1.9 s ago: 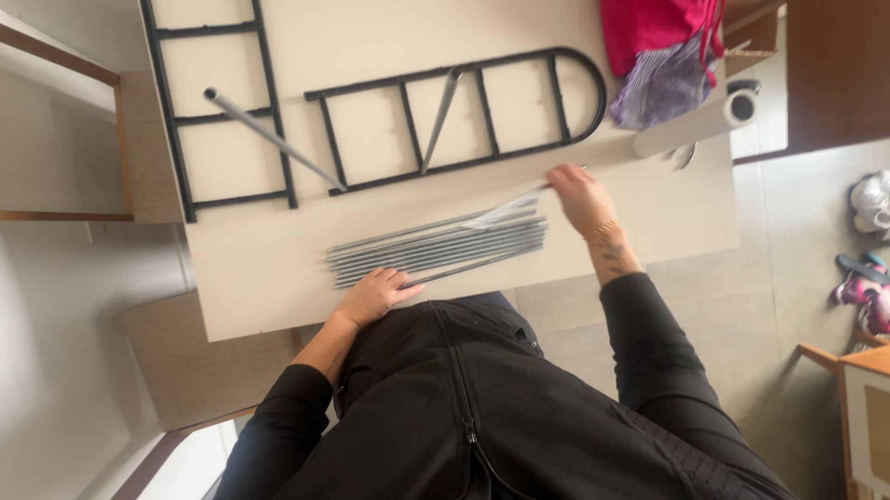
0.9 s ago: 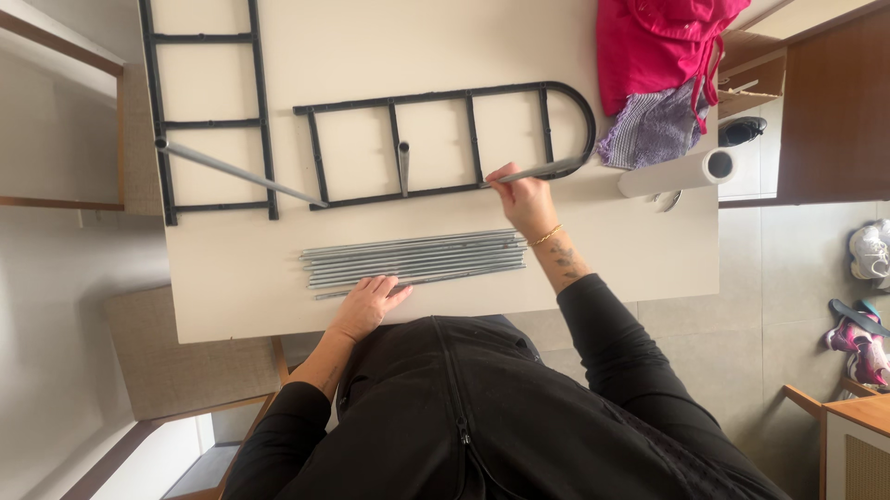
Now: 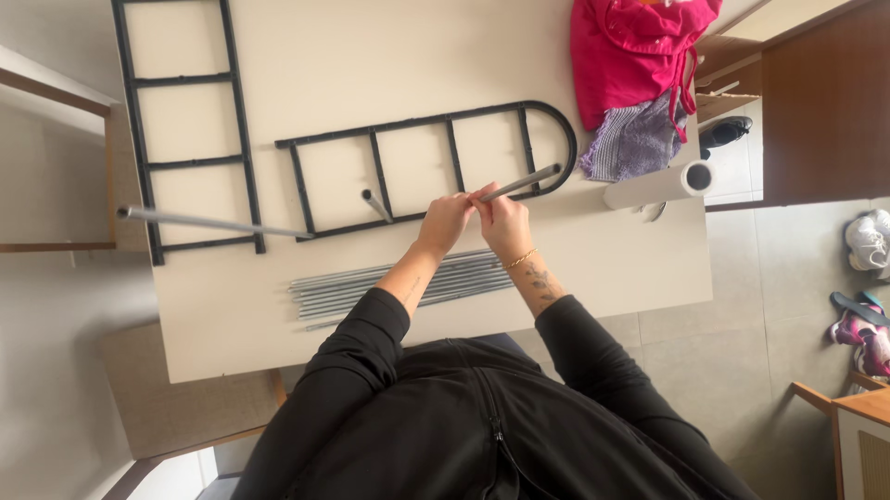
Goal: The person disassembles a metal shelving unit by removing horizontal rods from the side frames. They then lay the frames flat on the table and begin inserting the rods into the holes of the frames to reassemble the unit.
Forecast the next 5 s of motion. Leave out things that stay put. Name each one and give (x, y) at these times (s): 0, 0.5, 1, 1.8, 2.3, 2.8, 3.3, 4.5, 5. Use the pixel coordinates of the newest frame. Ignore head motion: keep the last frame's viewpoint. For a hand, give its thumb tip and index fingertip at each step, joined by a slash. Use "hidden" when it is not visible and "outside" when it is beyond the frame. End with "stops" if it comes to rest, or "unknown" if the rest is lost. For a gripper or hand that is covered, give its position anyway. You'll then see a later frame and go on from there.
grey metal rod: (516, 185) (508, 177) (533, 200) stops
grey metal rod: hidden hidden hidden (481, 269) (670, 219) (662, 167) (656, 170) (620, 163) (639, 189)
left hand: (478, 203)/(480, 200) (471, 208)/(478, 194) (436, 238)/(432, 216) (433, 314)/(433, 295) (536, 288)/(541, 277) (536, 196)/(545, 183) (545, 187)/(556, 181) (549, 196)/(549, 193) (418, 280)/(418, 268)
right hand: (477, 195)/(479, 195) (473, 199)/(475, 195) (459, 277)/(448, 264) (496, 263)/(481, 254) (587, 226)/(588, 218) (583, 183)/(585, 179) (579, 184)/(581, 180) (562, 185)/(569, 184) (549, 216)/(560, 210)

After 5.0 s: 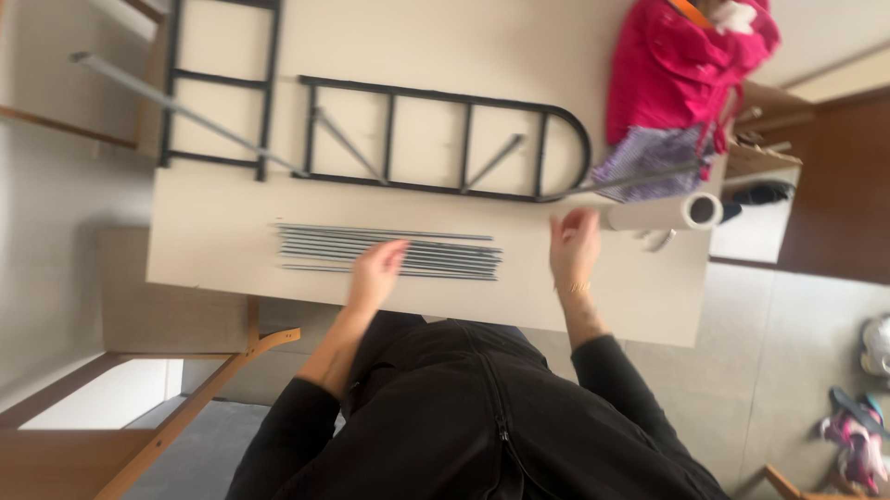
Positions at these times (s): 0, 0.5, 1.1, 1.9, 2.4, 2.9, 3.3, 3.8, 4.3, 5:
grey metal rod: hidden hidden hidden (467, 188) (326, 102) (306, 78) (295, 82) (279, 99) (292, 110) (262, 85)
left hand: (402, 252)/(404, 240) (256, 269)/(259, 260) (260, 273)/(262, 261) (226, 259)/(233, 248) (274, 153)/(281, 143) (314, 146)/(321, 142) (318, 144)/(322, 140) (320, 147)/(320, 148) (327, 152)/(328, 142) (294, 156)/(291, 130)
right hand: (544, 218)/(557, 215) (416, 262)/(414, 255) (419, 260)/(421, 254) (402, 237)/(396, 223) (317, 134)/(311, 124) (307, 120)/(304, 111) (300, 121)/(298, 114) (293, 128)/(291, 123) (295, 133)/(292, 129) (399, 254)/(392, 244)

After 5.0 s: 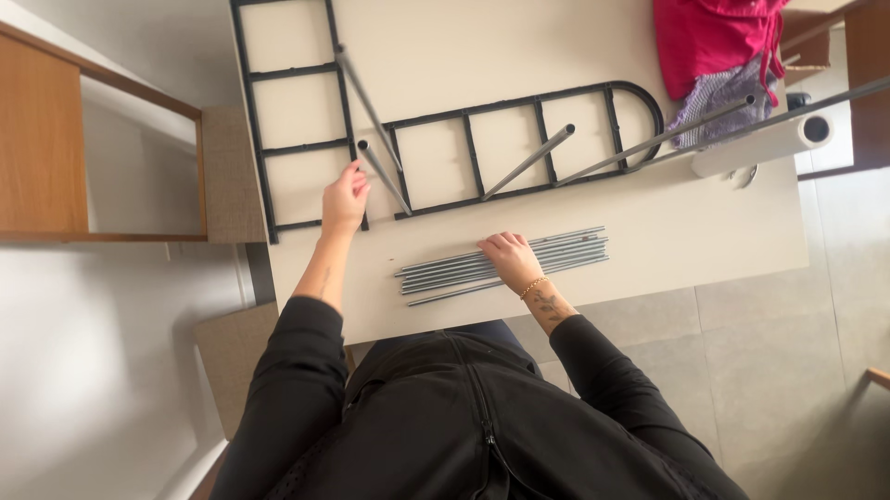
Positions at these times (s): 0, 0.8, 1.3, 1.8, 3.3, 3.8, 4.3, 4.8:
grey metal rod: hidden (508, 243) (72, 259) (228, 14) (318, 46) (324, 20) (310, 51) (310, 51)
left hand: (366, 185)/(359, 161) (410, 294)/(408, 270) (299, 242)/(303, 235) (355, 107)/(360, 104) (371, 111)/(371, 108) (373, 107)/(374, 107) (338, 128)/(325, 94) (343, 323)/(340, 315)
right hand: (488, 252)/(480, 244) (481, 245)/(481, 225) (357, 314)/(340, 283) (462, 265)/(458, 257) (481, 205)/(487, 172) (482, 209)/(486, 174) (517, 245)/(505, 239) (505, 254)/(493, 244)

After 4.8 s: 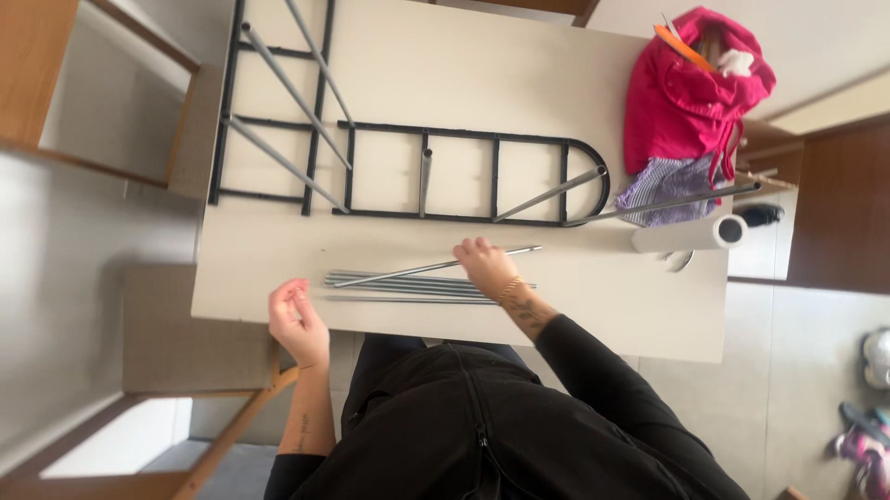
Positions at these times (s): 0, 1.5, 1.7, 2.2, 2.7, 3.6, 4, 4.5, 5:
grey metal rod: (437, 267) (455, 47) (444, 41) (437, 23) (435, 42) stops
grey metal rod: hidden hidden hidden hidden hidden (447, 276) (545, 237) (514, 138) (482, 116)
left hand: (298, 286)/(297, 278) (444, 149)/(439, 108) (446, 156)/(438, 110) (441, 156)/(446, 121) (420, 153)/(421, 115) (400, 209)/(409, 179) (327, 231)/(335, 216) (388, 220)/(391, 208) (425, 195)/(430, 173)
right hand: (473, 265)/(464, 253) (452, 103)/(452, 97) (450, 102)/(450, 96) (448, 100)/(450, 96) (465, 162)/(467, 149) (463, 278)/(460, 272) (518, 253)/(523, 246) (469, 162)/(472, 155) (455, 146)/(459, 144)

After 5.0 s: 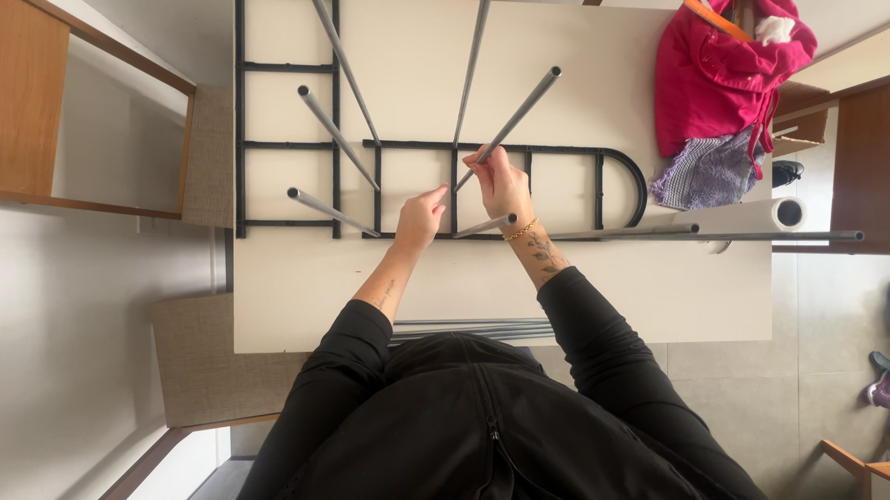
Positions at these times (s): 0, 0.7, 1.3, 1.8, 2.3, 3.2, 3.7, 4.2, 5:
grey metal rod: (506, 129) (484, 152) (477, 146) (456, 141) stops
grey metal rod: hidden hidden hidden hidden hidden (516, 297) (770, 333) (646, 107) (639, 64)
bunch of grey metal rods: (470, 329) (470, 329) (470, 329) (470, 329) (470, 329) (470, 329) (470, 329) (461, 327) (472, 282)
left hand: (442, 207)/(445, 184) (449, 200)/(456, 181) (455, 191)/(455, 189) (452, 184)/(450, 185) (450, 187)/(449, 185) (446, 197)/(439, 182) (448, 307)/(453, 295) (439, 335)/(460, 317) (450, 286)/(469, 266)
right hand: (476, 160)/(481, 157) (463, 177)/(462, 171) (459, 179)/(457, 172) (486, 265)/(485, 254) (486, 333)/(482, 317) (555, 294)/(552, 288) (643, 247)/(652, 243) (573, 132)/(576, 125) (567, 114)/(569, 106)

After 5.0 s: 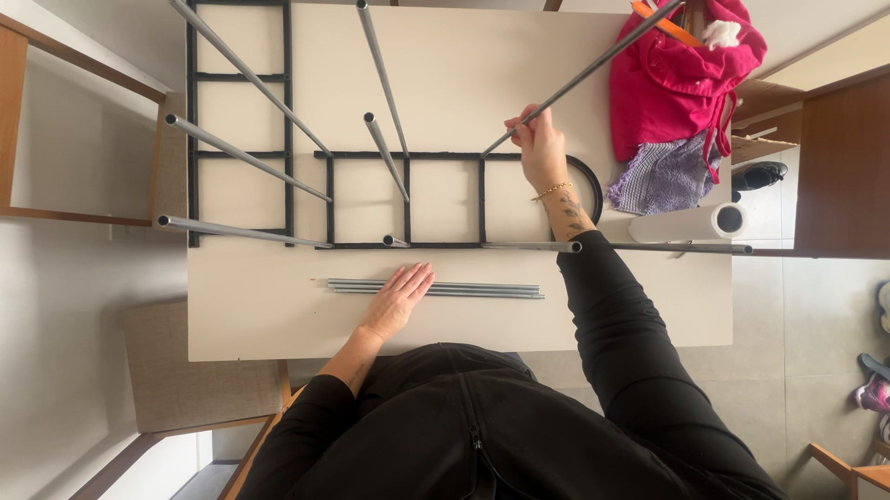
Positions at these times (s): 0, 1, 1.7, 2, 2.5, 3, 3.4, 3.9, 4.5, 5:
grey metal rod: (581, 76) (530, 101) (538, 105) (533, 103) (531, 89) (516, 94) stops
grey metal rod: hidden hidden hidden hidden hidden hidden hidden (453, 293) (652, 245) (590, 172)
left hand: (414, 292)/(433, 272) (438, 282)/(444, 268) (494, 149)/(494, 146) (492, 150)/(492, 143) (493, 148)/(488, 148) (476, 175)/(473, 151) (437, 295)/(443, 278) (421, 330)/(431, 298) (439, 315)/(448, 273) (456, 310)/(455, 260)
right hand: (522, 123)/(523, 116) (495, 137)/(499, 133) (502, 136)/(503, 133) (500, 135)/(503, 133) (511, 131)/(516, 116) (521, 269)/(518, 259) (485, 295)/(485, 283) (529, 313)/(530, 306) (533, 226)/(536, 219) (505, 205)/(507, 199)

